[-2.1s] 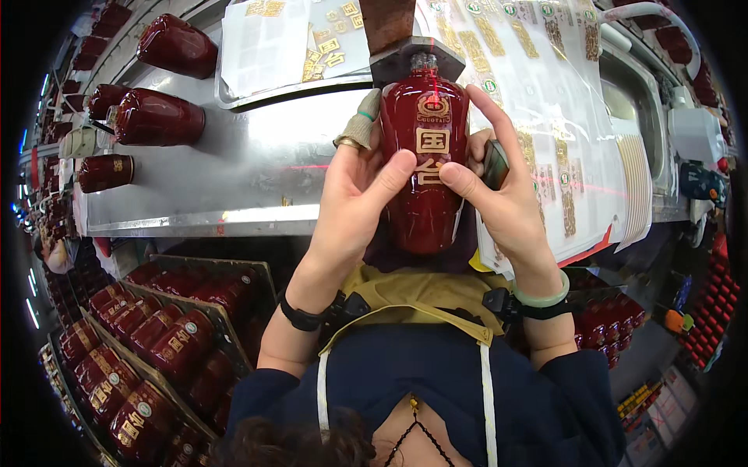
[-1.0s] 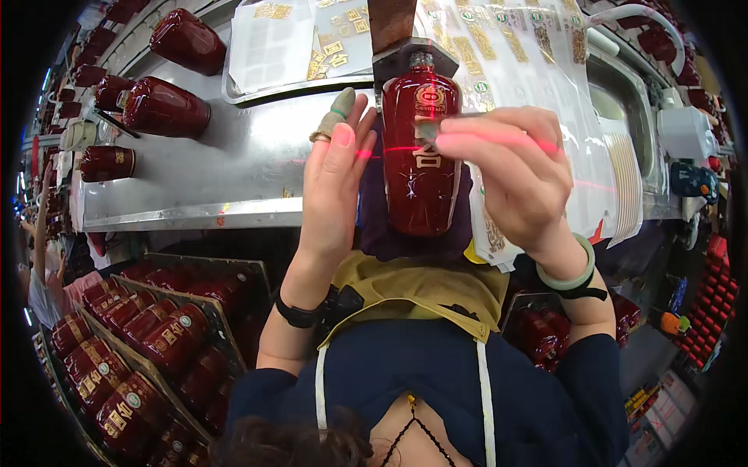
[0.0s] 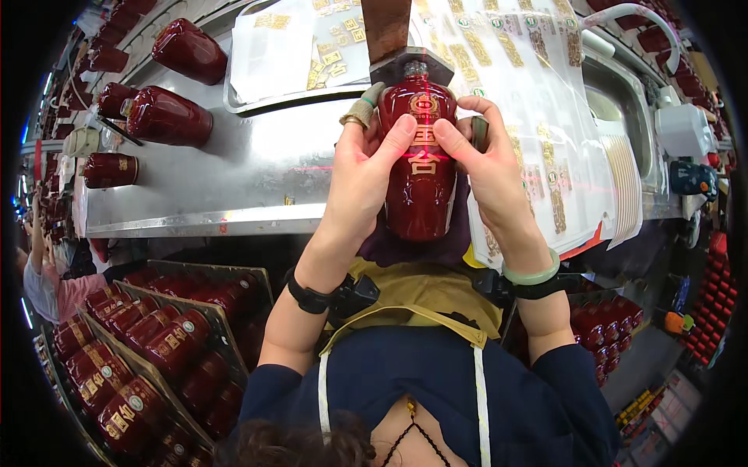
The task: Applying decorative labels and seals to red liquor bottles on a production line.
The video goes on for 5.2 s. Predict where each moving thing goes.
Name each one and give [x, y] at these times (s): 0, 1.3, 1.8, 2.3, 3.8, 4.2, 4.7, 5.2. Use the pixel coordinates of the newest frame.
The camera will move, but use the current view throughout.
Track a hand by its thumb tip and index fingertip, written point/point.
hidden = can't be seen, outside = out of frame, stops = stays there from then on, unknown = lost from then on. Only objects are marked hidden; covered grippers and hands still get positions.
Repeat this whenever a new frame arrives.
dark green scraper card: [479, 133] [474, 109] [474, 76] hidden [518, 109] [500, 103] [447, 156] [389, 214]
left hand: [409, 115]/[387, 88] [413, 88]/[411, 79] [421, 143]/[409, 84] [277, 159]/[320, 76] [453, 207]/[420, 120] [456, 175]/[409, 98] [296, 174]/[328, 111] [280, 180]/[334, 111]
right hand: [433, 126]/[452, 104] [430, 96]/[442, 91] [485, 79]/[480, 49] [430, 101]/[411, 89] [532, 98]/[537, 79] [512, 90]/[517, 68] [403, 190]/[387, 178] [418, 190]/[399, 180]

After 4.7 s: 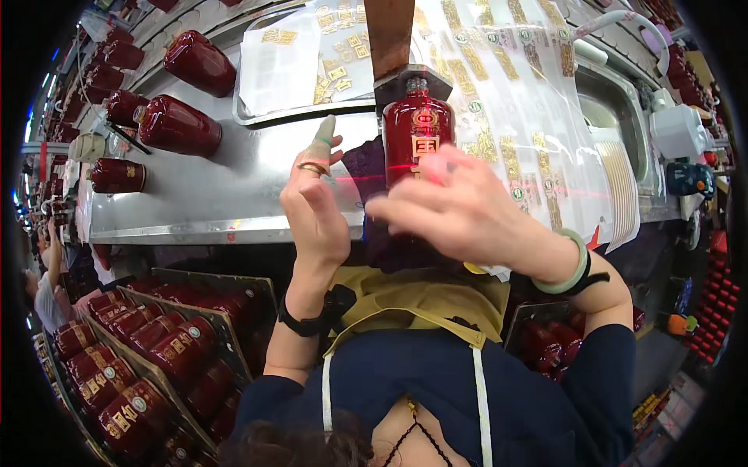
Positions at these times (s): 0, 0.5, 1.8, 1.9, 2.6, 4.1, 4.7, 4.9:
red liquor bottle with gold characters: [418, 146] [418, 146] [418, 146] [418, 146] [418, 146] [418, 165] stops
dark green scraper card: [444, 166] [391, 222] [535, 147] [545, 160] hidden [534, 242] [486, 246] [485, 244]
thin gold decal strip: hidden hidden hidden hidden hidden [488, 223] [429, 235] [430, 234]
left hand: [305, 183]/[332, 126] [290, 189]/[338, 125] [439, 262]/[428, 182] [437, 262]/[431, 183] [314, 207]/[350, 138] [421, 234]/[382, 167] [423, 252]/[374, 180] [412, 234]/[377, 180]
right hand: [404, 199]/[388, 188] [417, 198]/[399, 189] [546, 128]/[536, 114] [547, 136]/[544, 128] [625, 158]/[625, 169] [499, 229]/[500, 230] [447, 243]/[449, 242] [447, 238]/[449, 238]

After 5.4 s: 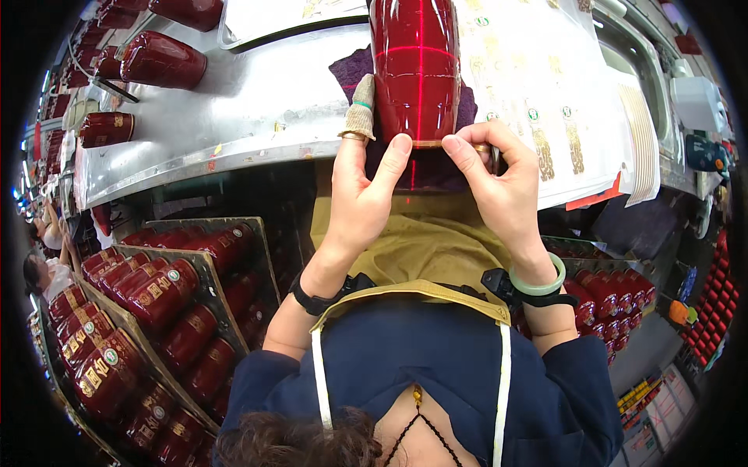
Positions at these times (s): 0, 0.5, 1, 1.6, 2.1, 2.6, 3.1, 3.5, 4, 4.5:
dark green scraper card: [496, 159] [495, 159] [494, 158] [492, 158] [490, 157] [493, 157] [510, 158] stops
thin gold decal strip: [428, 144] [428, 144] [429, 144] [426, 145] [438, 143] [428, 142] [436, 144] stops
left hand: [408, 140]/[369, 84] [407, 139]/[369, 84] [411, 138]/[372, 84] [387, 144]/[363, 96] [413, 153]/[418, 131] [410, 140]/[406, 127] [399, 141]/[401, 130] [400, 142]/[400, 125] [413, 139]/[421, 130] [410, 140]/[400, 118]
right hand: [446, 142]/[454, 146] [445, 142]/[453, 148] [445, 143]/[453, 148] [442, 144]/[456, 150] [442, 141]/[455, 145] [444, 143]/[457, 146] [466, 146]/[475, 149] stops

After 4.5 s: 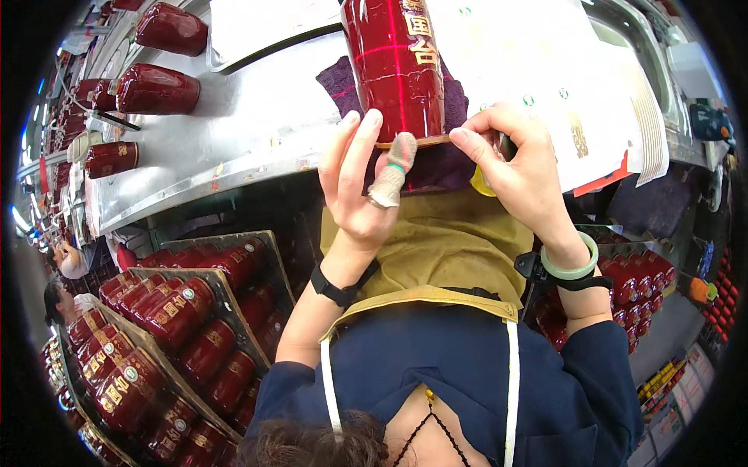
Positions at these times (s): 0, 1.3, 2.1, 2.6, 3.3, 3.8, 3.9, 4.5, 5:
dark green scraper card: [506, 145] [520, 162] [540, 157] [525, 147] [519, 148] [514, 147] [512, 150] [492, 153] [501, 139]
left hand: [401, 142]/[384, 121] [390, 147]/[375, 126] [386, 145]/[372, 126] [391, 144]/[374, 122] [387, 144]/[372, 123] [407, 145]/[395, 123] [402, 141]/[383, 120] [379, 147]/[377, 141] [380, 142]/[374, 131]
right hand: [456, 137]/[465, 140] [458, 156]/[472, 158] [486, 146]/[499, 153] [477, 136]/[489, 142] [466, 141]/[480, 142] [463, 141]/[476, 142] [461, 143]/[474, 144] [450, 142]/[459, 141] [462, 130]/[472, 133]

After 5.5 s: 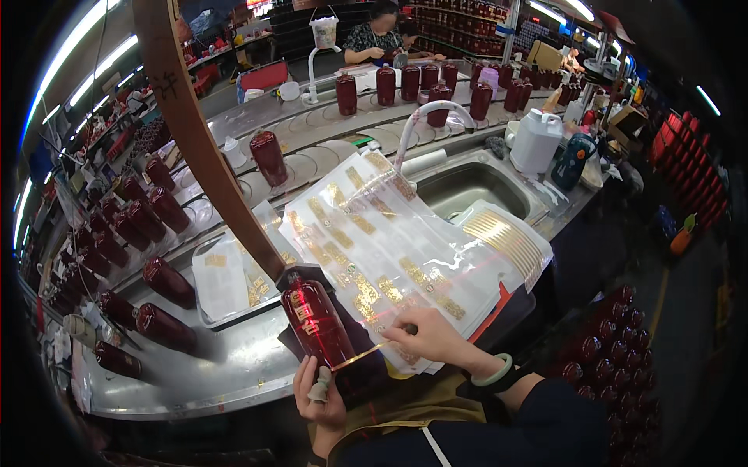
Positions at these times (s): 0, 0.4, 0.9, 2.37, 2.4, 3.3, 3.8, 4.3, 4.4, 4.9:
dark green scraper card: [408, 329] [412, 313] hidden hidden hidden [396, 349] [405, 334] [401, 334] stops
thin gold decal strip: [356, 357] [356, 358] [345, 364] [340, 372] [342, 370] [354, 364] [355, 359] [361, 354] [353, 359] [355, 357]
right hand: [386, 335]/[395, 335] [392, 318]/[401, 307] [352, 361]/[351, 337] [366, 373]/[360, 365] [367, 370]/[363, 362] [367, 362]/[380, 360] [375, 348]/[388, 345] [371, 348]/[383, 343] stops

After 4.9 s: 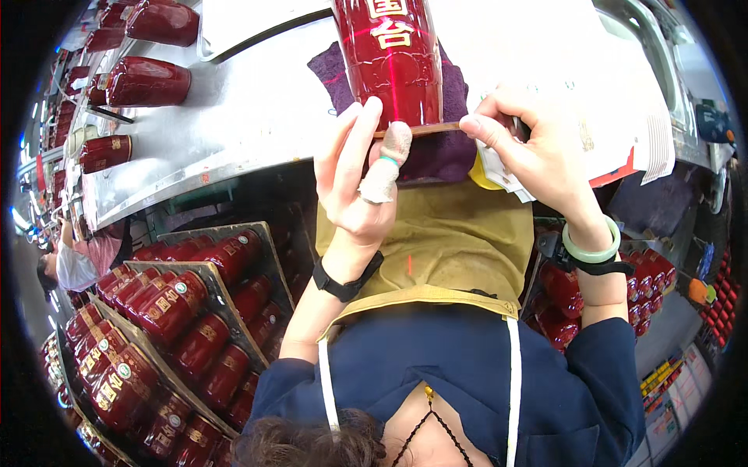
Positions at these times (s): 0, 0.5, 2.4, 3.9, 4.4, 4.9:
dark green scraper card: [520, 128] [534, 144] [517, 135] [504, 126] stops
thin gold decal strip: [435, 127] [429, 135] [422, 132] [414, 132] [434, 128] [424, 129]
left hand: [389, 132]/[373, 111] [380, 137]/[359, 115] [377, 131]/[365, 114] [384, 134]/[370, 115] [399, 133]/[402, 112] [389, 131]/[376, 109]
right hand: [464, 128]/[480, 129] [466, 140]/[480, 141] [458, 133]/[473, 134] [448, 127]/[464, 125] [451, 125]/[465, 121] [448, 126]/[460, 124]

